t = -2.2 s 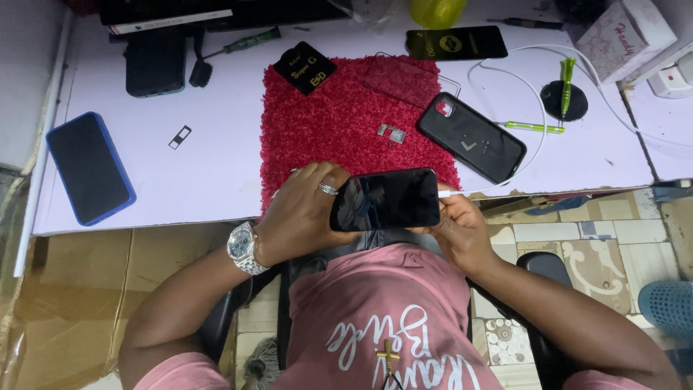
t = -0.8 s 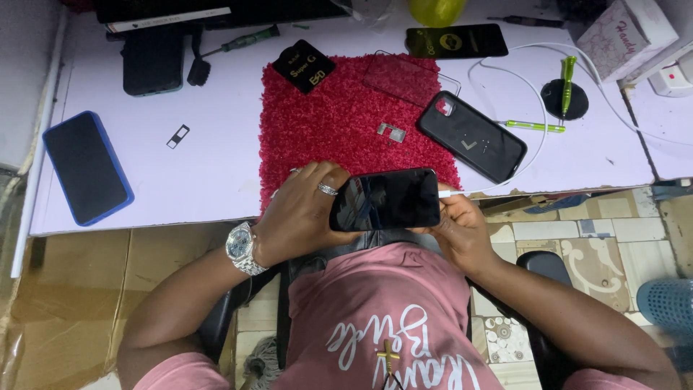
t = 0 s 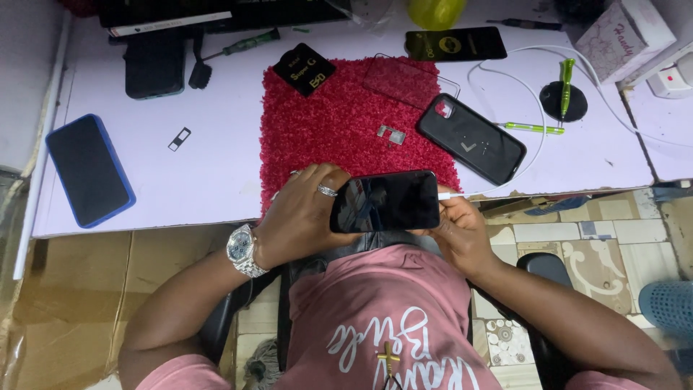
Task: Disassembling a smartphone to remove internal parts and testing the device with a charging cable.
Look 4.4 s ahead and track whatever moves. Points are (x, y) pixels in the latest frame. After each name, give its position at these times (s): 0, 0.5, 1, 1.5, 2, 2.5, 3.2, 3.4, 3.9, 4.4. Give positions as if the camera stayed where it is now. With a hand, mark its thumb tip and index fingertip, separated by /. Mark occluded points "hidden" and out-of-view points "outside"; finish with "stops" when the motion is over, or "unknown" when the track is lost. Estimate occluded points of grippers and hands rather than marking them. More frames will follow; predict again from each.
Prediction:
left hand: (355, 235)/(352, 179) (356, 234)/(352, 177) (357, 234)/(351, 177) (356, 234)/(351, 178) (357, 233)/(352, 177) (358, 233)/(352, 176) (354, 234)/(351, 178) (355, 232)/(352, 176) (361, 233)/(351, 164) (368, 245)/(342, 157)
right hand: (430, 215)/(420, 180) (431, 215)/(421, 180) (429, 214)/(418, 178) (431, 216)/(421, 181) (430, 215)/(420, 180) (431, 217)/(421, 183) (430, 215)/(419, 181) (430, 215)/(419, 180) (435, 214)/(425, 184) (447, 210)/(435, 199)

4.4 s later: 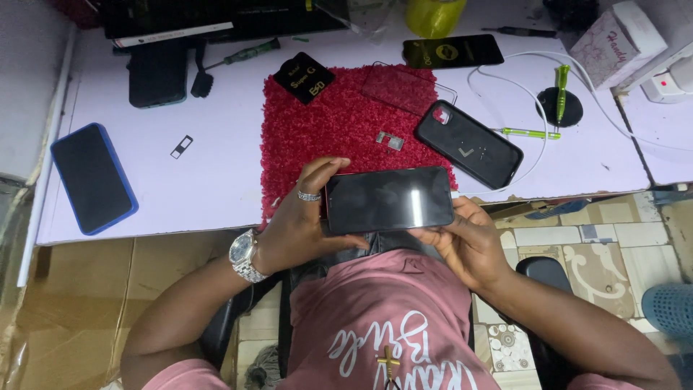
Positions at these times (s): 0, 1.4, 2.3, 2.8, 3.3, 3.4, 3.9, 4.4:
red smartphone with black screen: (390, 200) (386, 212) stops
left hand: (368, 249)/(341, 162) (366, 256)/(329, 154) (366, 256)/(333, 156) stops
right hand: (446, 214)/(434, 203) (445, 226)/(434, 213) stops

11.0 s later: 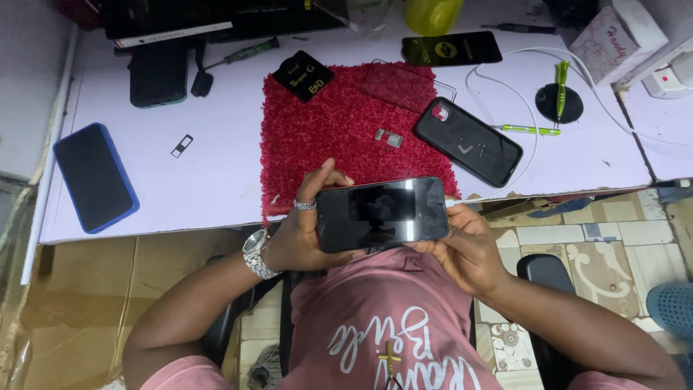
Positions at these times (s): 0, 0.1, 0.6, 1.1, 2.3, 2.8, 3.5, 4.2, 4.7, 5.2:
left hand: (361, 256)/(332, 160) (361, 256)/(332, 160) (360, 253)/(334, 163) (362, 252)/(337, 164) (363, 253)/(338, 165) (363, 254)/(336, 168) (364, 252)/(340, 176) (366, 251)/(337, 181) (366, 252)/(330, 188) (365, 251)/(331, 188)

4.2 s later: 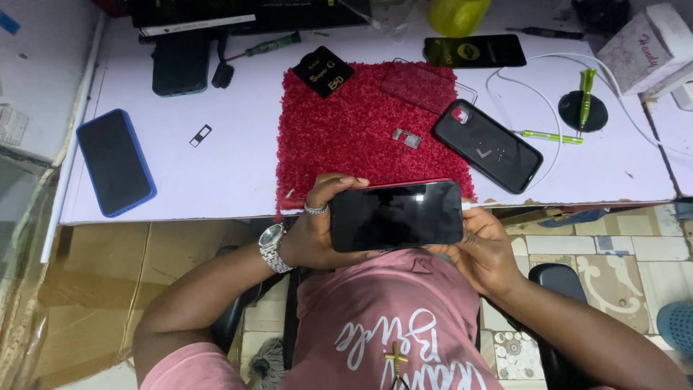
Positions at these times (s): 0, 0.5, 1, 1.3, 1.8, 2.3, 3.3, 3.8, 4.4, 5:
red smartphone with black screen: (397, 216) (397, 215) (396, 215) (396, 213) (400, 209) (408, 192) (410, 189) (406, 192) stops
clear glass screen protector: (428, 89) (428, 89) (428, 89) (428, 89) (428, 89) (428, 89) (440, 64) (435, 48) (441, 57) (413, 71)
left hand: (377, 253)/(353, 181) (377, 254)/(345, 188) (377, 253)/(346, 188) (375, 251)/(348, 184) (381, 247)/(356, 168) (383, 127)/(384, 102) (406, 52)/(405, 40) (390, 40)/(388, 28) (395, 44)/(392, 33) (388, 63)/(377, 40)
right hand: (456, 230)/(442, 211) (458, 229)/(445, 212) (456, 231)/(444, 215) (457, 229)/(445, 215) (459, 225)/(448, 212) (467, 212)/(458, 202) (461, 212)/(454, 193) (459, 212)/(449, 198) stops

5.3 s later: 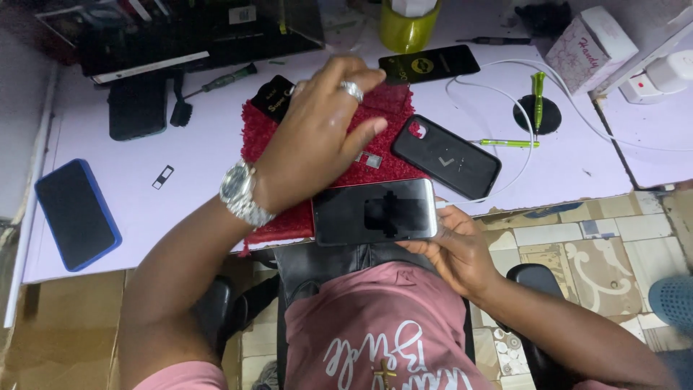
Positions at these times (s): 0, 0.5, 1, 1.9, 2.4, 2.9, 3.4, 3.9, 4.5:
red smartphone with black screen: (375, 212) (374, 214) (370, 214) (372, 216) (370, 218) (370, 221) (369, 223) (372, 226) (377, 241)
left hand: (387, 120)/(380, 74) (338, 270)/(320, 179) (338, 254)/(323, 179) (341, 258)/(327, 176) (341, 264)/(322, 174) (343, 267)/(322, 178) (341, 268)/(318, 178) (348, 266)/(327, 190) (344, 261)/(333, 219)
right hand: (427, 230)/(418, 211) (432, 228)/(422, 219) (430, 229)/(420, 218) (427, 227)/(419, 217) (433, 231)/(422, 216) (436, 233)/(421, 213) (438, 233)/(425, 214) (439, 236)/(425, 208) (429, 241)/(413, 221)

